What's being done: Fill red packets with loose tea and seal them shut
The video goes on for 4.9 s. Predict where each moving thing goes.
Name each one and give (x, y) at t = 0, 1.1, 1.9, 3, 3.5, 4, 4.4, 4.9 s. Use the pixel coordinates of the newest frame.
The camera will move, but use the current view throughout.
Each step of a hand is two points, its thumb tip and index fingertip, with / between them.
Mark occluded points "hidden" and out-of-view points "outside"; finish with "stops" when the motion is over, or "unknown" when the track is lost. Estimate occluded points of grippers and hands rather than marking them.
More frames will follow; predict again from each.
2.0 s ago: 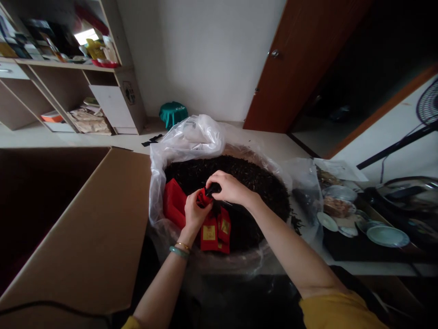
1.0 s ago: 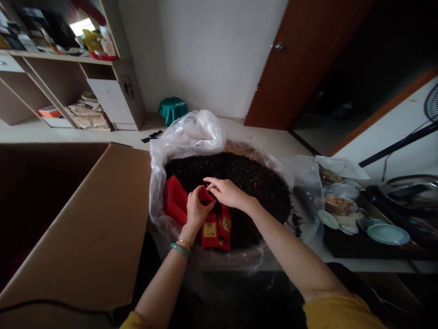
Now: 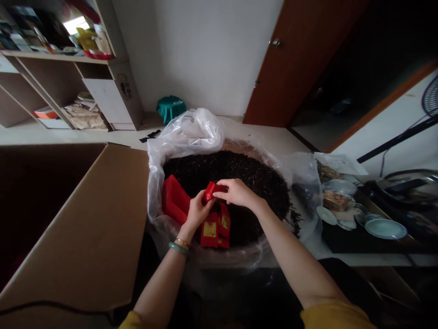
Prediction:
red tea packet with gold label: (211, 193) (212, 198) (212, 213) (209, 210) (213, 211) (211, 209) (210, 208) (212, 214)
black handheld heat sealer with white cord: hidden hidden hidden hidden hidden (234, 196) (232, 195) (224, 196)
left hand: (214, 198)/(213, 193) (208, 192)/(209, 190) (212, 195)/(211, 194) (207, 193)/(205, 194) (211, 195)/(208, 194) (219, 202)/(218, 201) (220, 203)/(218, 200) (221, 207)/(220, 206)
right hand: (214, 194)/(213, 191) (215, 193)/(213, 190) (213, 197)/(211, 194) (215, 198)/(219, 185) (218, 197)/(219, 192) (230, 193)/(228, 188) (234, 199)/(234, 188) (225, 204)/(220, 194)

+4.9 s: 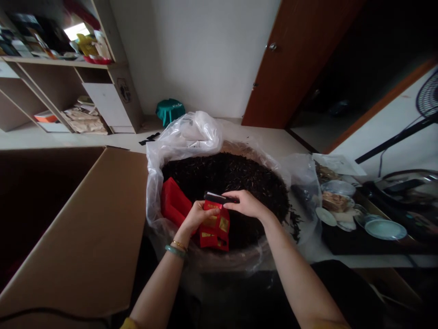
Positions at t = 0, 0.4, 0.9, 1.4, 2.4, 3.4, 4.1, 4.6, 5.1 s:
red tea packet with gold label: (211, 217) (211, 217) (211, 217) (208, 218) (211, 224) (207, 230) stops
red tea packet with gold label: hidden hidden hidden hidden hidden hidden hidden (196, 212) (203, 195)
black handheld heat sealer with white cord: (222, 198) (220, 198) (222, 199) (220, 200) (235, 193) (234, 200) stops
left hand: (220, 210)/(219, 208) (220, 210)/(219, 209) (220, 210)/(220, 209) (212, 199)/(212, 197) (220, 203)/(217, 210) (180, 188)/(185, 186) (184, 189)/(188, 187) (179, 193)/(171, 185) (210, 198)/(214, 196)
right hand: (224, 206)/(219, 196) (222, 204)/(217, 197) (224, 205)/(219, 197) (221, 206)/(216, 198) (236, 198)/(237, 189) (193, 232)/(197, 228) (190, 231)/(188, 231) (208, 217)/(207, 219) (211, 211)/(208, 200)

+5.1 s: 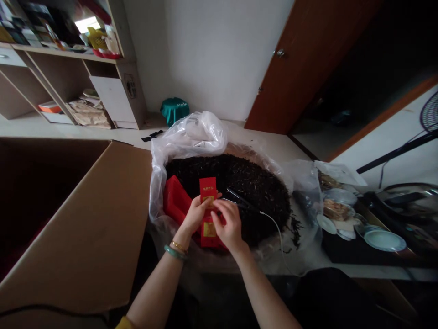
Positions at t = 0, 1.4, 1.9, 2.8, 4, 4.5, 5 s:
red tea packet with gold label: (208, 194) (216, 205) (222, 200) (221, 204) (218, 205) (209, 195) (204, 191)
left hand: (215, 198)/(218, 196) (222, 206)/(223, 208) (217, 199)/(217, 196) (216, 196)/(218, 196) (218, 209)/(220, 195) (210, 200)/(207, 187) (207, 197)/(201, 185)
right hand: (215, 210)/(213, 200) (222, 198)/(224, 196) (229, 199)/(230, 203) (221, 205)/(219, 208) (222, 193)/(211, 208) (212, 185)/(214, 172) (208, 189)/(207, 187)

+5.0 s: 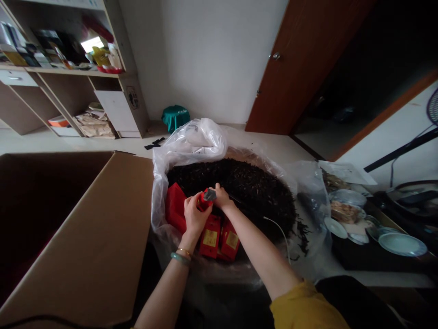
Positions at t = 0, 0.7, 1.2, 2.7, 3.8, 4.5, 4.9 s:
right hand: (210, 195)/(209, 193) (223, 197)/(219, 192) (216, 197)/(207, 192) (210, 201)/(209, 208) unknown

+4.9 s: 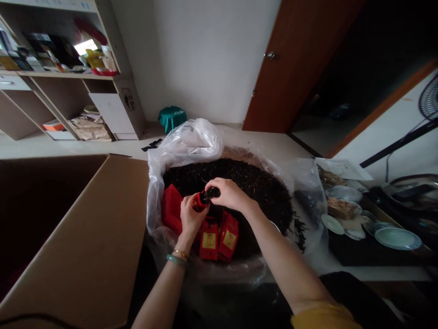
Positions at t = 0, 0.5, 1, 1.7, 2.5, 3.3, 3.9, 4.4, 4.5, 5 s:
red tea packet with gold label: (200, 201) (200, 202) (201, 202) (204, 202) (209, 205) (208, 206) (204, 210) (207, 207) stops
left hand: (206, 205)/(199, 194) (206, 206)/(199, 194) (207, 205)/(200, 193) (210, 206)/(200, 193) (213, 208)/(209, 202) (212, 206)/(208, 201) (200, 199)/(198, 198) (203, 199)/(198, 195) (204, 200)/(199, 195) (205, 201)/(204, 202)
right hand: (212, 198)/(204, 192) (205, 200)/(200, 197) (208, 191)/(202, 188) (212, 197)/(210, 199) (210, 204)/(209, 199) (211, 203)/(213, 204) (207, 203)/(206, 200) (207, 200)/(206, 201) (207, 198)/(204, 197) (207, 207)/(207, 209)

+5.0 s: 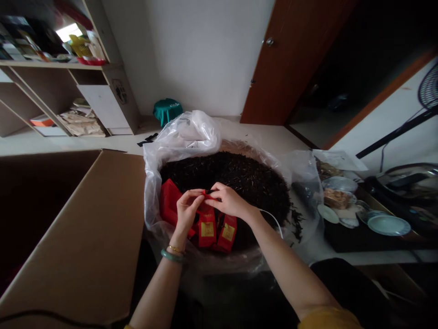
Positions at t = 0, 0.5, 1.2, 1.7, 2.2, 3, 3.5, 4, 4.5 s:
red tea packet with gold label: (205, 203) (203, 204) (205, 210) (207, 210) (208, 213) (208, 217) (208, 216) (207, 219) (209, 223)
black handheld heat sealer with white cord: hidden hidden hidden (232, 197) (221, 197) (218, 198) (218, 197) (235, 192) (238, 200)
left hand: (203, 196)/(202, 196) (201, 195)/(197, 189) (214, 203)/(211, 201) (216, 202)/(212, 201) (218, 205)/(215, 203) (220, 209)/(216, 205) (218, 205)/(215, 205) (215, 201)/(213, 202) (212, 198)/(210, 211)
right hand: (206, 201)/(205, 203) (205, 195)/(208, 196) (206, 193)/(206, 195) (233, 203)/(230, 189) (221, 204)/(217, 191) (219, 205)/(213, 195) (219, 202)/(212, 195) (237, 197)/(235, 187) (217, 202)/(218, 208)

